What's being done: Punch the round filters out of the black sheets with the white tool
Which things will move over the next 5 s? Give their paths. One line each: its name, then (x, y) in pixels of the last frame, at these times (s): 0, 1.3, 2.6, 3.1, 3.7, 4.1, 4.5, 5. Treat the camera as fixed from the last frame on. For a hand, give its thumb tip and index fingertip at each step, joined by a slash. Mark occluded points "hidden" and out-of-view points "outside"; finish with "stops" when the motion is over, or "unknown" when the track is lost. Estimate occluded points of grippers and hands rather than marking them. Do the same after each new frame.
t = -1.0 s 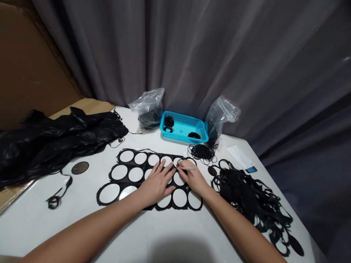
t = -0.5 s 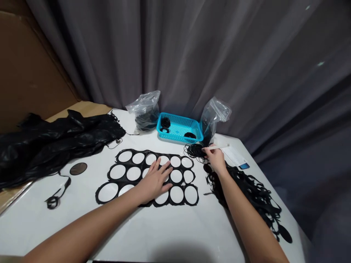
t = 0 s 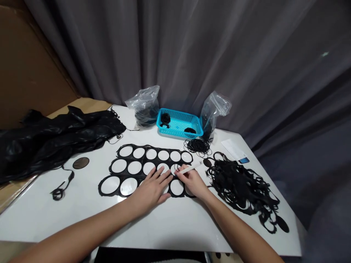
white pen-like tool: (190, 168) (195, 180) (207, 162) (177, 189) (175, 175) (203, 159) (195, 154) (185, 157)
black sheet with round holes: (148, 172) (150, 171) (150, 173) (152, 174) (151, 173) (153, 179) (149, 173) (150, 173)
bunch of thin black rings: (177, 169) (181, 183) (190, 168) (167, 188) (178, 172) (184, 163) (180, 161) (171, 163)
left hand: (169, 193)/(174, 178) (168, 214)/(174, 197) (157, 211)/(163, 197) (153, 214)/(159, 201) (151, 215)/(159, 202) (152, 221)/(159, 206) (159, 191)/(167, 181) (167, 199)/(174, 189)
right hand: (176, 172)/(180, 176) (181, 183)/(184, 187) (192, 163)/(195, 165) (162, 194)/(164, 201) (180, 176)/(177, 182) (185, 162)/(189, 163) (180, 156)/(183, 157) (172, 160)/(175, 162)

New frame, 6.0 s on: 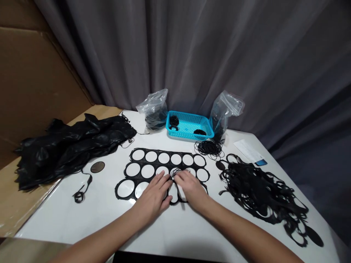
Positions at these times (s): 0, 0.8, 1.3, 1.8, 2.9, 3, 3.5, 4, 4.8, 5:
white pen-like tool: (182, 190) (203, 155) (210, 150) (185, 157) (190, 146) (197, 142) (178, 146) (170, 156) (195, 137) (184, 145)
bunch of thin black rings: (175, 174) (193, 163) (197, 156) hidden (186, 147) (193, 148) (168, 156) (173, 151) (181, 144) (172, 154)
left hand: (169, 194)/(175, 182) (168, 174)/(171, 159) (167, 172)/(168, 158) (169, 179)/(171, 165) (167, 180)/(170, 166) (167, 180)/(170, 165) (157, 180)/(157, 166) (158, 181)/(158, 166) (156, 183)/(156, 166) (155, 187)/(155, 174)
right hand: (180, 179)/(175, 181) (194, 158)/(196, 158) (197, 149)/(199, 151) (175, 159)/(175, 162) (191, 138)/(192, 138) (198, 136)/(200, 137) (168, 147)/(171, 149) (159, 160)/(160, 163) (183, 139)/(185, 142) (170, 149)/(173, 152)

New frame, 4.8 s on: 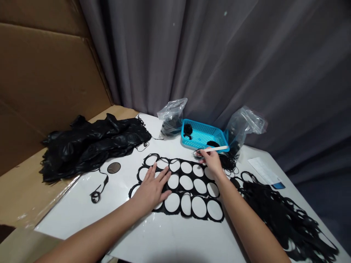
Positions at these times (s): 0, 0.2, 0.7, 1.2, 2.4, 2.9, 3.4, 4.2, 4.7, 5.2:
white pen-like tool: (214, 149) (203, 156) (189, 180) (181, 188) (188, 205) (177, 231) (210, 170) (173, 206) (174, 209) (206, 167)
black sheet with round holes: (178, 185) (179, 185) (178, 185) (177, 184) (180, 189) stops
bunch of thin black rings: (198, 154) (189, 163) (179, 178) (174, 179) (179, 198) (174, 202) (192, 176) (167, 198) (164, 200) (193, 172)
left hand: (170, 191)/(171, 173) (169, 196)/(170, 182) (168, 205)/(173, 189) (166, 204)/(172, 190) (166, 231)/(172, 214) (164, 230)/(170, 216) (162, 236)/(174, 223) (149, 232)/(156, 217) stops
right hand: (200, 149)/(202, 152) (188, 158)/(190, 161) (175, 183)/(176, 188) (182, 182)/(178, 187) (175, 208)/(174, 215) (177, 213)/(170, 216) (193, 170)/(194, 173) (160, 210)/(162, 218) (159, 212)/(160, 220) (192, 167)/(194, 173)

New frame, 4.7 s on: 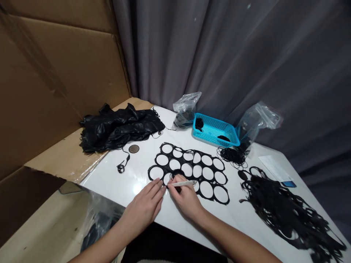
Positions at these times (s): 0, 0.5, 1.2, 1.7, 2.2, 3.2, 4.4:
white pen-like tool: (183, 183) (215, 153) (187, 160) (187, 163) (186, 165) (197, 144) (187, 150)
bunch of thin black rings: (175, 175) (201, 156) hidden hidden hidden (186, 148) hidden
left hand: (161, 198)/(168, 187) (159, 198)/(167, 189) (168, 182)/(172, 172) (168, 181)/(172, 172) (168, 181)/(173, 172) (169, 165)/(169, 155) (173, 169)/(174, 158)
right hand: (171, 184)/(171, 190) (201, 152)/(203, 158) (175, 164)/(178, 169) (176, 164)/(178, 170) (175, 167)/(175, 172) (187, 142)/(189, 145) (177, 153)/(177, 156)

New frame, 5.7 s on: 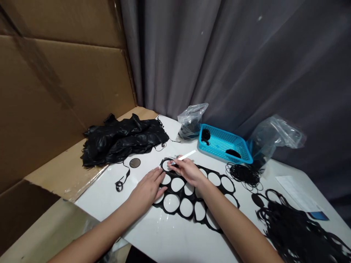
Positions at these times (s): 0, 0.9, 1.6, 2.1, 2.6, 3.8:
white pen-like tool: (185, 156) (203, 147) (175, 172) (175, 176) (172, 181) (170, 198)
bunch of thin black rings: (174, 164) hidden (164, 179) (164, 179) hidden (156, 197)
left hand: (166, 186)/(166, 174) (166, 187)/(166, 175) (160, 202)/(162, 189) (159, 202)/(162, 188) (158, 202)/(162, 188) (151, 223)/(157, 211)
right hand: (173, 158)/(177, 162) (192, 146)/(193, 151) (161, 179)/(165, 182) (163, 180)/(164, 184) (172, 173)/(168, 177) (158, 204)/(158, 209)

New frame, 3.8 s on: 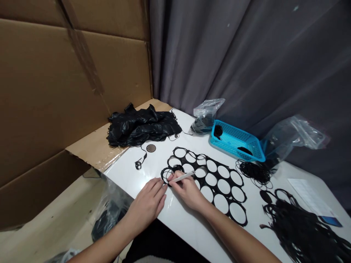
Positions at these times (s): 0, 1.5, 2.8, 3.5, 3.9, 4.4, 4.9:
white pen-like tool: (182, 178) (272, 158) (267, 167) (300, 185) (282, 156) (264, 127) (249, 136)
black sheet with round holes: (205, 182) (202, 176) (202, 176) (202, 176) (202, 176) (201, 172) (200, 173)
bunch of thin black rings: (170, 175) (252, 161) (253, 147) (255, 156) (250, 135) (253, 129) (247, 143)
left hand: (164, 195)/(170, 187) (240, 169)/(245, 139) (259, 151)/(259, 124) (243, 158)/(252, 154) (240, 134)/(236, 136) (209, 153)/(208, 152) (189, 169)/(190, 166)
right hand: (171, 181)/(172, 185) (254, 168)/(253, 171) (247, 177)/(250, 180) (267, 187)/(266, 191) (251, 158)/(252, 163) (247, 133)/(249, 136) (246, 144)/(246, 145)

